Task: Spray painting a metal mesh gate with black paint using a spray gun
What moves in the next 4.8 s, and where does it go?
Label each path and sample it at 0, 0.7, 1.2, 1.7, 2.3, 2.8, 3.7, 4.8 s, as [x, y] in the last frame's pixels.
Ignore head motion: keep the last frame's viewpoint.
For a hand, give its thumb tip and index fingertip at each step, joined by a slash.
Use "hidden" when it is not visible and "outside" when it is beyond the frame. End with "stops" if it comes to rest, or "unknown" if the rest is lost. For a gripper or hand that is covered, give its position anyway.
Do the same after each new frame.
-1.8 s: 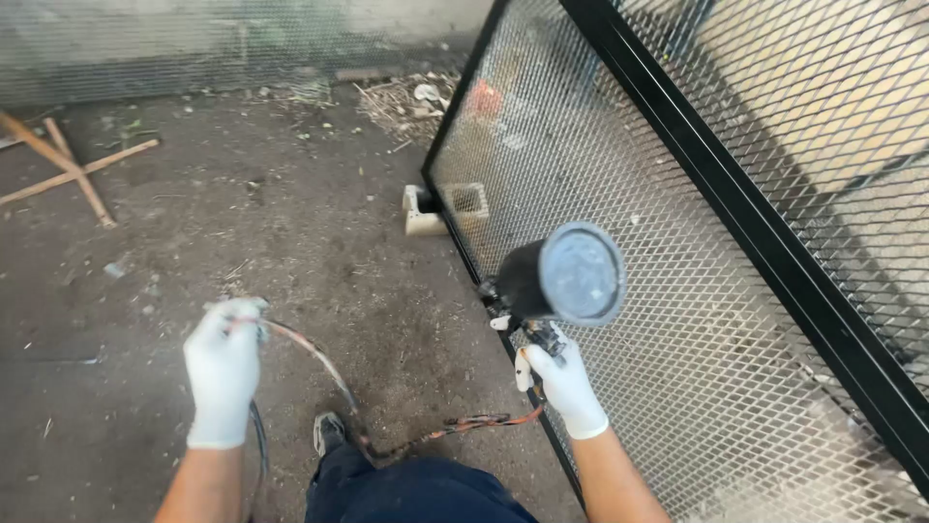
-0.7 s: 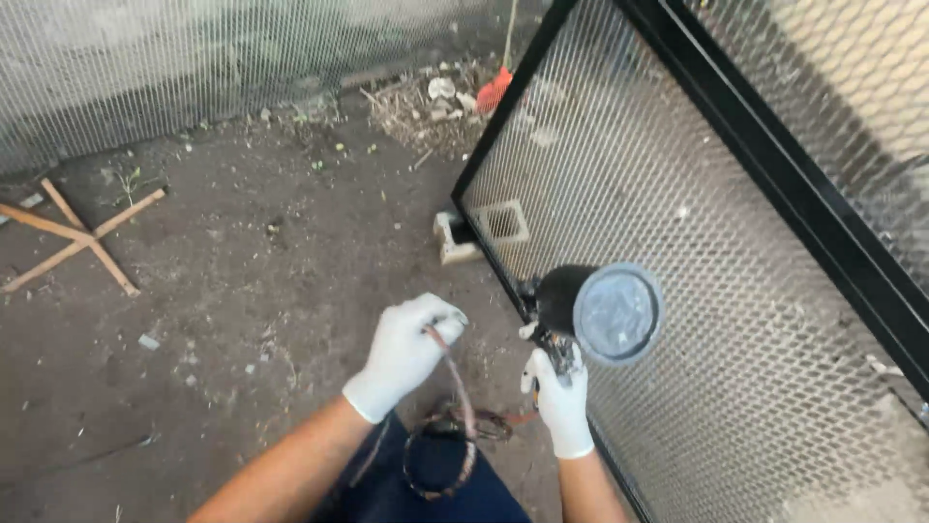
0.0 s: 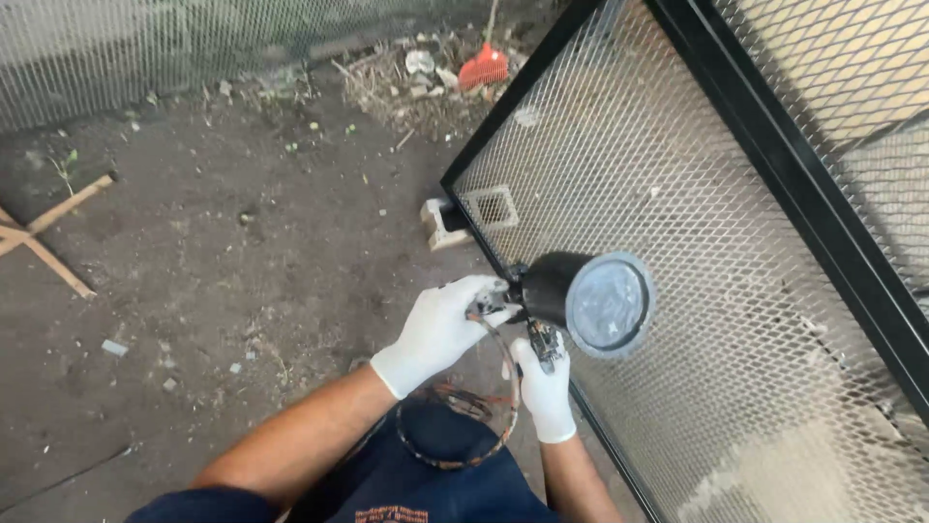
black spray gun with paint cup: [563, 299] [541, 293] [552, 294] [554, 303] [575, 309] [602, 313] [604, 316] [572, 306]
paint-stained orange air hose: [512, 410] [507, 393] [511, 393] [508, 397] [490, 398] [481, 413] [477, 413] [509, 416]
left hand: [508, 315]/[501, 282] [496, 300]/[478, 293] [503, 299]/[484, 297] [503, 300]/[480, 314] [478, 294]/[465, 289] [505, 309]/[506, 283] [504, 322]/[515, 293] [513, 325]/[493, 326]
right hand: [517, 343]/[510, 378] [497, 340]/[494, 368] [510, 333]/[503, 369] [512, 336]/[505, 371] [525, 346]/[513, 379] [556, 369]/[538, 398] [564, 377]/[527, 364] [524, 348]/[519, 387]

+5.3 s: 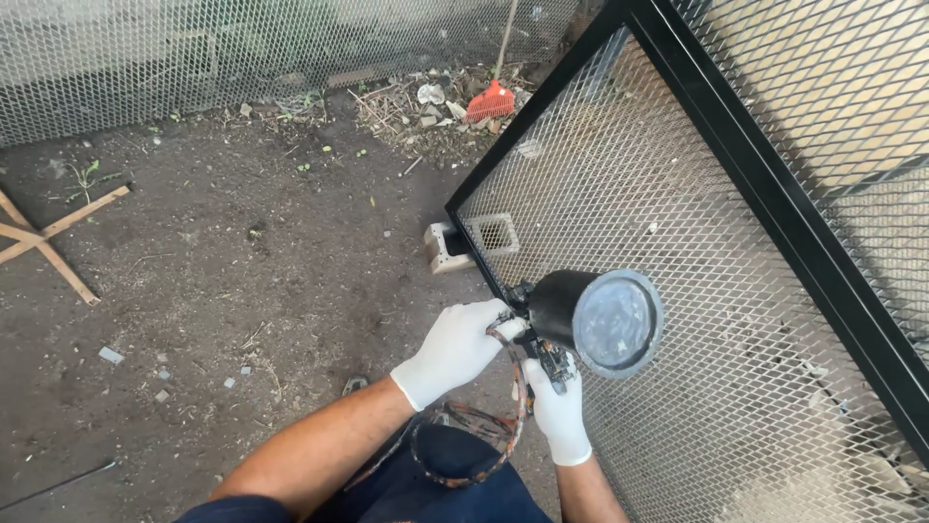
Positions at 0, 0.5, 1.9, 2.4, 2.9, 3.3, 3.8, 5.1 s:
black spray gun with paint cup: [569, 317] [613, 243] [606, 213] [562, 250] [567, 255] [563, 237] [568, 226] [526, 260]
paint-stained orange air hose: [520, 415] [479, 390] [547, 312] [483, 336] [460, 360] [457, 353] [461, 350] [476, 306]
left hand: [517, 325]/[495, 331] [454, 294]/[452, 301] [516, 232]/[513, 227] [479, 226]/[482, 212] [473, 259]/[474, 237] [476, 255]/[472, 235] [476, 262]/[478, 231] [445, 251]/[466, 238]
right hand: [529, 360]/[524, 371] [567, 291]/[571, 284] [565, 248]/[565, 245] [516, 294]/[517, 296] [519, 315]/[519, 296] [524, 310]/[514, 285] [544, 304]/[520, 275] [503, 302]/[510, 330]

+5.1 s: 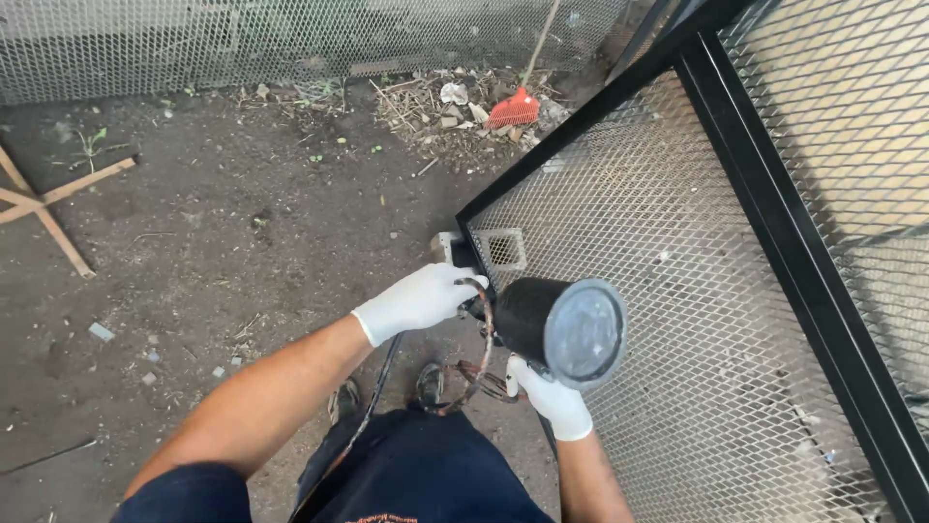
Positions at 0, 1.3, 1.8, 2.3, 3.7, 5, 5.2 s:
black spray gun with paint cup: [540, 323] [554, 317] [554, 319] [559, 318] [611, 304] [598, 280] [562, 279]
paint-stained orange air hose: [482, 366] [525, 404] [520, 399] [523, 401] [483, 413] [484, 387] [505, 373]
left hand: [456, 301]/[479, 292] [518, 326]/[502, 330] [513, 313]/[497, 322] [513, 314]/[498, 324] [501, 318]/[511, 284] [492, 297]/[492, 308] [497, 296]/[497, 313]
right hand: [511, 364]/[515, 396] [517, 355]/[530, 348] [505, 351]/[512, 346] [514, 355]/[523, 352] [558, 367]/[545, 327] [541, 327]/[544, 326] [522, 328]/[532, 317]

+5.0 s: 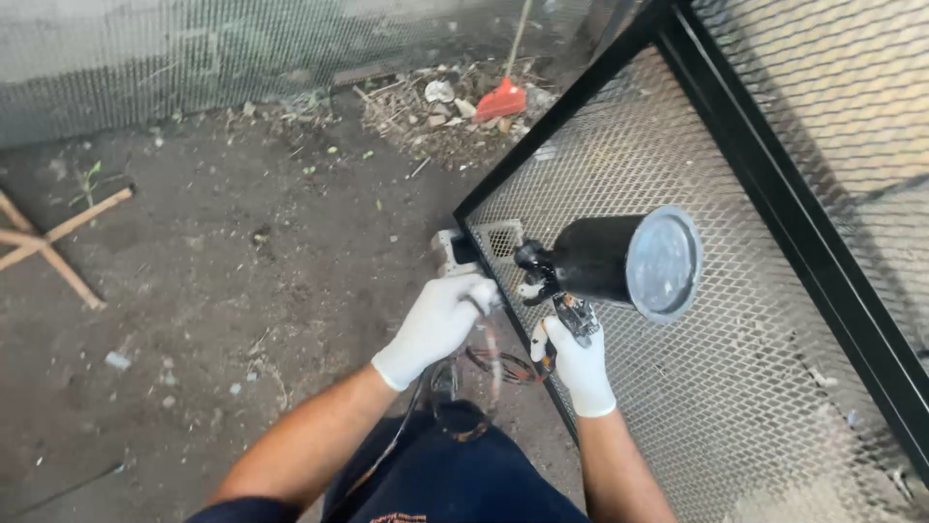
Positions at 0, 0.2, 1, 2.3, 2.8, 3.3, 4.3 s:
black spray gun with paint cup: [598, 264] [562, 267] [542, 275] [568, 275] [655, 205] [664, 167] [597, 202]
paint-stained orange air hose: [495, 381] [514, 365] [522, 377] [477, 372] [475, 334] [531, 291] [497, 276]
left hand: [494, 292]/[496, 302] [499, 289]/[500, 307] [491, 298]/[479, 291] [455, 305]/[448, 284] [421, 286]/[421, 278] [465, 271]/[475, 261] [523, 179]/[521, 175]
right hand: [546, 316]/[549, 315] [528, 319]/[536, 307] [503, 333]/[512, 316] [531, 324]/[540, 303] [608, 250]/[616, 241] [621, 195]/[641, 187] [565, 220]/[571, 220]

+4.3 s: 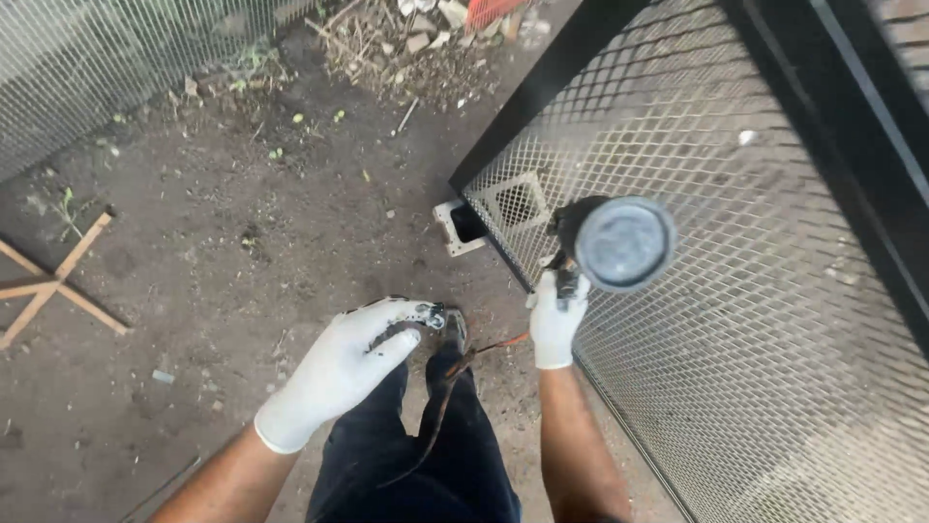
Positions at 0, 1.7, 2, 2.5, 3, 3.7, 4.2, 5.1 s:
black spray gun with paint cup: [595, 243] [549, 283] [577, 316] [603, 303] [654, 306] [651, 309] [693, 292] [650, 353]
paint-stained orange air hose: [453, 378] [454, 425] [470, 460] [523, 460] [549, 501] [520, 484] [550, 492] outside
left hand: [427, 334]/[432, 310] [427, 425]/[445, 414] unknown
right hand: [547, 274]/[557, 274] [511, 330]/[522, 309] [535, 367]/[550, 344] [572, 356]/[590, 332] [614, 357]/[620, 338] [602, 371]/[618, 349] [636, 359]/[642, 333] [605, 408]/[613, 392]

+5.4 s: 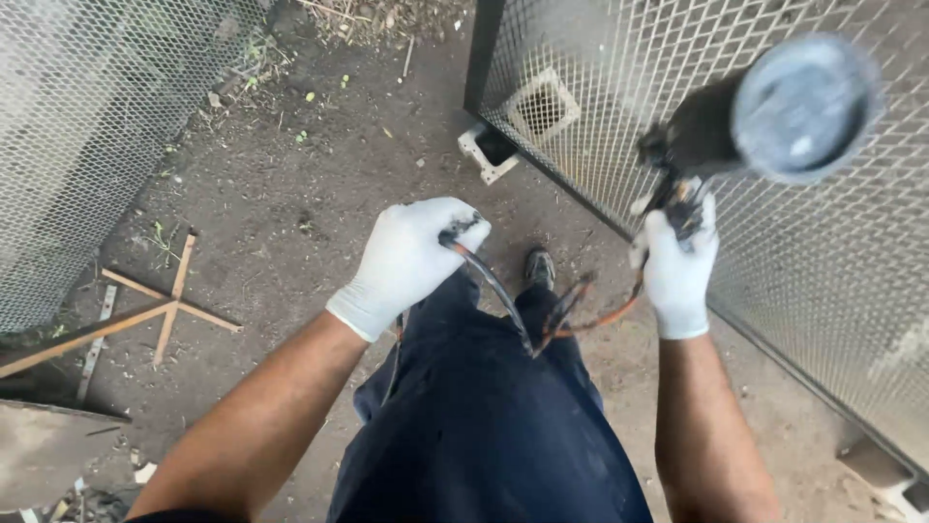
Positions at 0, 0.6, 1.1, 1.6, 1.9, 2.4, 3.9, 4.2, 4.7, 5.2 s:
black spray gun with paint cup: [729, 134] [688, 55] [656, 27] [652, 70] [587, 95] [577, 125] [558, 164] [569, 167] [560, 146] [559, 156]
paint-stained orange air hose: [537, 349] [489, 307] [492, 283] [520, 271] [532, 276] [536, 283] [543, 308] [569, 295] [554, 309] [556, 325]
left hand: [481, 236]/[474, 224] [424, 227]/[420, 237] [445, 207]/[435, 215] [477, 231]/[467, 233] [497, 231]/[486, 237] [502, 234]/[494, 231] [500, 257]/[487, 263] [487, 258]/[480, 265] [499, 268]/[495, 274] [516, 265]/[501, 275]
right hand: [652, 212]/[666, 192] [617, 130]/[636, 107] [591, 119]/[605, 97] [598, 135]/[617, 114] [563, 156]/[572, 130] [566, 170]/[574, 150] [567, 201]/[587, 167] [597, 156]/[624, 112] [576, 191]/[600, 152] [568, 217]/[590, 176]

